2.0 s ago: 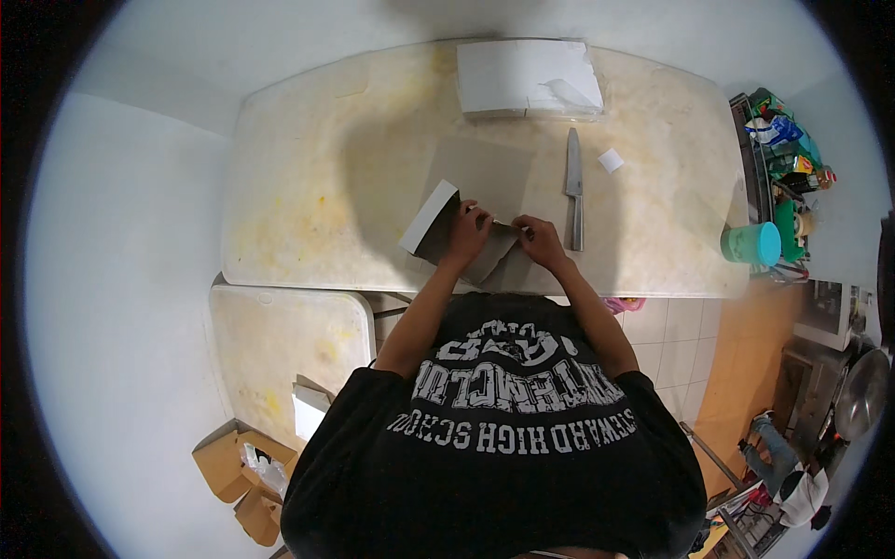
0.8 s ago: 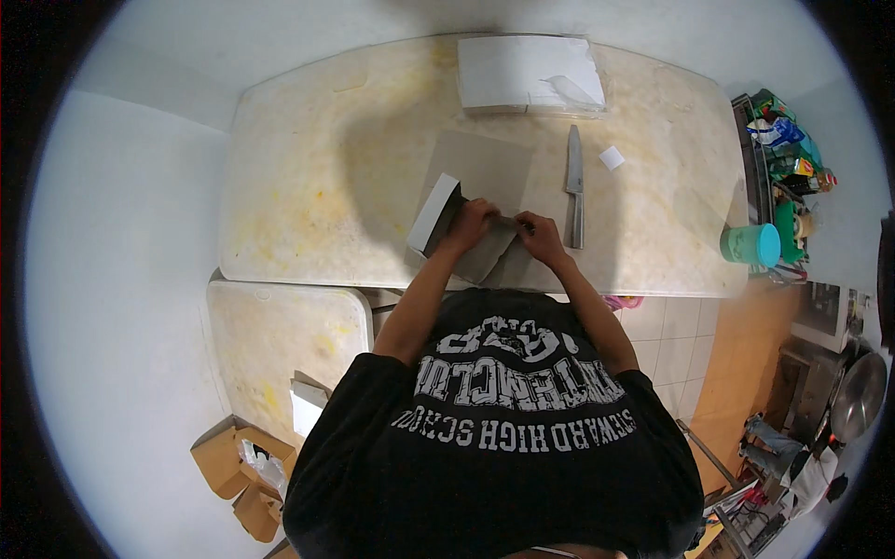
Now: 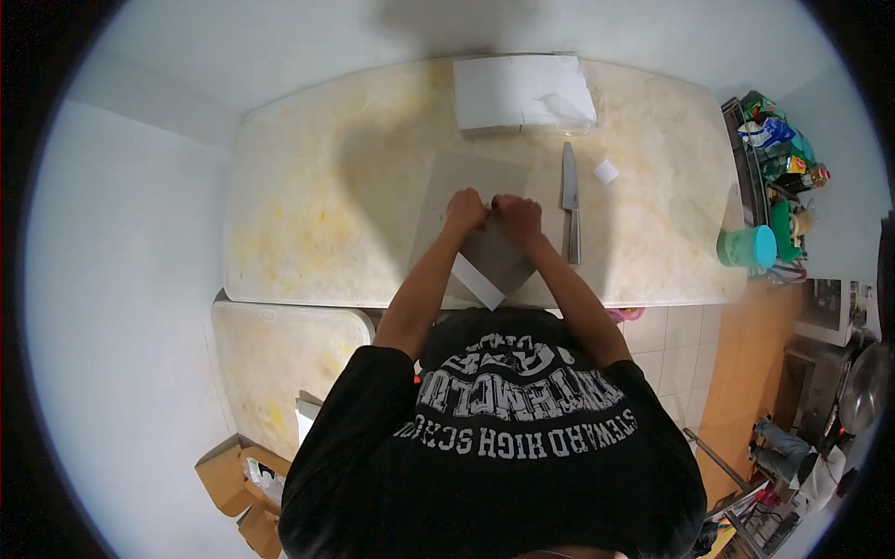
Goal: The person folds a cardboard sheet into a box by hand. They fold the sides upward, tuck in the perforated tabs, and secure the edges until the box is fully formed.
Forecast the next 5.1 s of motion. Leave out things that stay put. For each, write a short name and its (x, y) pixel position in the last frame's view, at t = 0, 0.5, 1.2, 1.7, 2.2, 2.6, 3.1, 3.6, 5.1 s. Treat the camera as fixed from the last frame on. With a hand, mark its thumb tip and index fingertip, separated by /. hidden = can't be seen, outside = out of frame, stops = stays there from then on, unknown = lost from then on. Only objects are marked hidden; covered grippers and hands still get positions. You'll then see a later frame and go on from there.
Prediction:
white and grey cardboard box: (494, 257) (513, 235) (537, 249) (542, 250) (547, 254) (545, 251) (539, 244) (534, 240) (531, 240)
left hand: (480, 208)/(475, 203) (473, 207)/(471, 205) (490, 245)/(483, 237) (490, 241)/(491, 241) (495, 240)/(495, 248) (501, 237)/(500, 245) (493, 230)/(488, 242) stops
right hand: (498, 207)/(498, 204) (477, 198)/(486, 197) (486, 231)/(494, 227) (498, 235)/(501, 238) (507, 235)/(510, 237) (507, 232)/(507, 233) (502, 227)/(503, 228) (496, 221)/(497, 223) (488, 226)/(491, 224)

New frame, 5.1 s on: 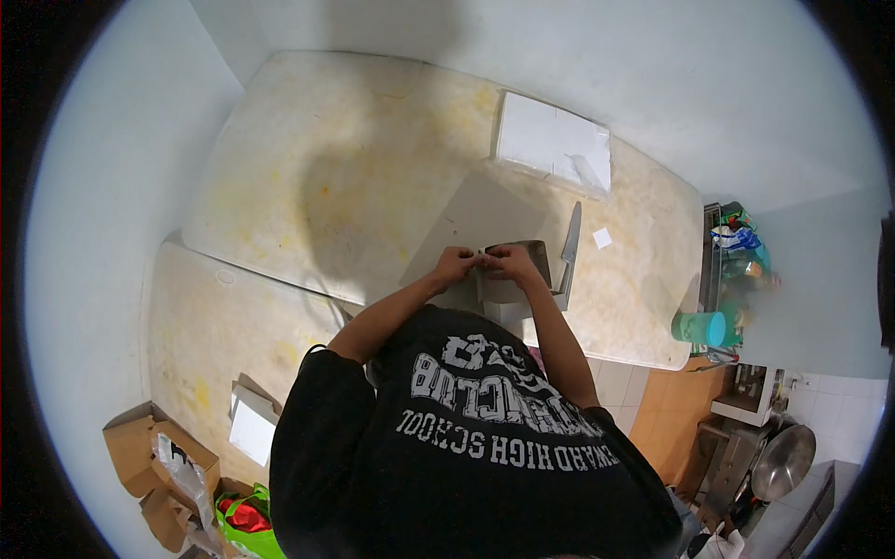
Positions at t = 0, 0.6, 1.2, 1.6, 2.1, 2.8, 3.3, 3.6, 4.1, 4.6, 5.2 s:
white and grey cardboard box: (519, 278) (518, 278) (516, 276) (514, 277) (514, 280) (522, 264) (520, 264) (517, 262) (509, 261) (508, 263) (507, 240)
left hand: (483, 255)/(474, 265) (479, 253)/(476, 254) (476, 255)/(473, 254) (473, 256)/(471, 256) (460, 254)/(465, 245) (465, 262)/(472, 259) (463, 267)/(471, 266) (463, 265)/(467, 263) (457, 267)/(463, 265) (456, 268)/(460, 265) (472, 237)/(470, 209)
right hand: (483, 254)/(483, 253) (482, 253)/(485, 252) (478, 254)/(477, 253) (476, 254)/(475, 252) (483, 257)/(486, 256) (487, 273)/(489, 271) (481, 273)/(484, 273) (477, 268)/(482, 269) (476, 280)/(477, 277) (472, 281)/(474, 275) (520, 269)/(560, 249)

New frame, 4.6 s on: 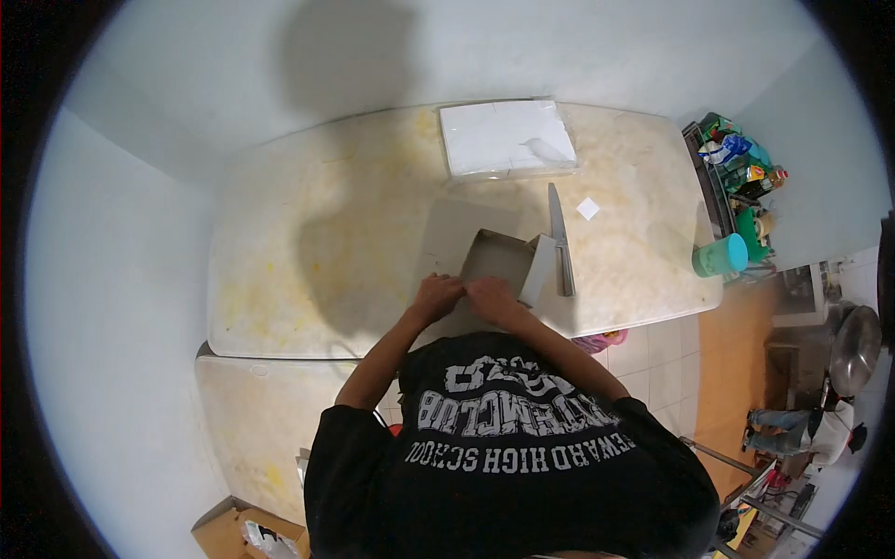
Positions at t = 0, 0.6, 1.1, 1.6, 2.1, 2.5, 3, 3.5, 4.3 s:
white and grey cardboard box: (503, 268) (490, 250) (461, 268) (462, 278) (460, 284) (460, 290) (464, 296) stops
left hand: (457, 292)/(461, 287) (456, 260)/(444, 234) (436, 283)/(428, 250) (424, 273)/(430, 257) (415, 280)/(428, 261) (418, 292)/(430, 273) (427, 307)/(424, 278) (449, 315)/(416, 301) (450, 313)/(434, 276)
right hand: (475, 299)/(475, 292) (513, 271)/(546, 236) (488, 261)/(499, 229) (497, 255)/(481, 243) (492, 260)/(478, 244) (494, 266)/(478, 253) (500, 284)/(506, 279) (493, 300)/(497, 296) (481, 291)/(488, 256)

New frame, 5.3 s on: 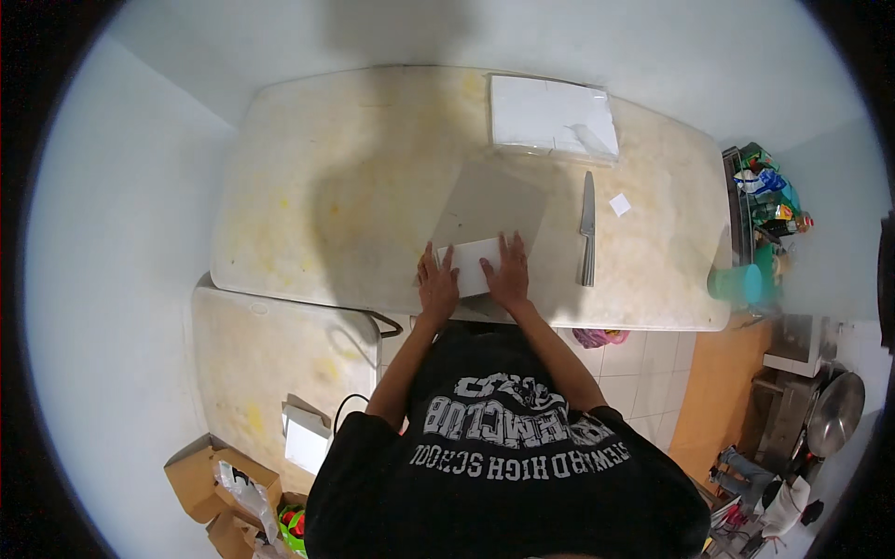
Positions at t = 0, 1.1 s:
white and grey cardboard box: (471, 267) (530, 280)
left hand: (460, 270)/(452, 243) (511, 294)/(488, 269)
right hand: (477, 263)/(494, 233) (556, 278)/(562, 265)

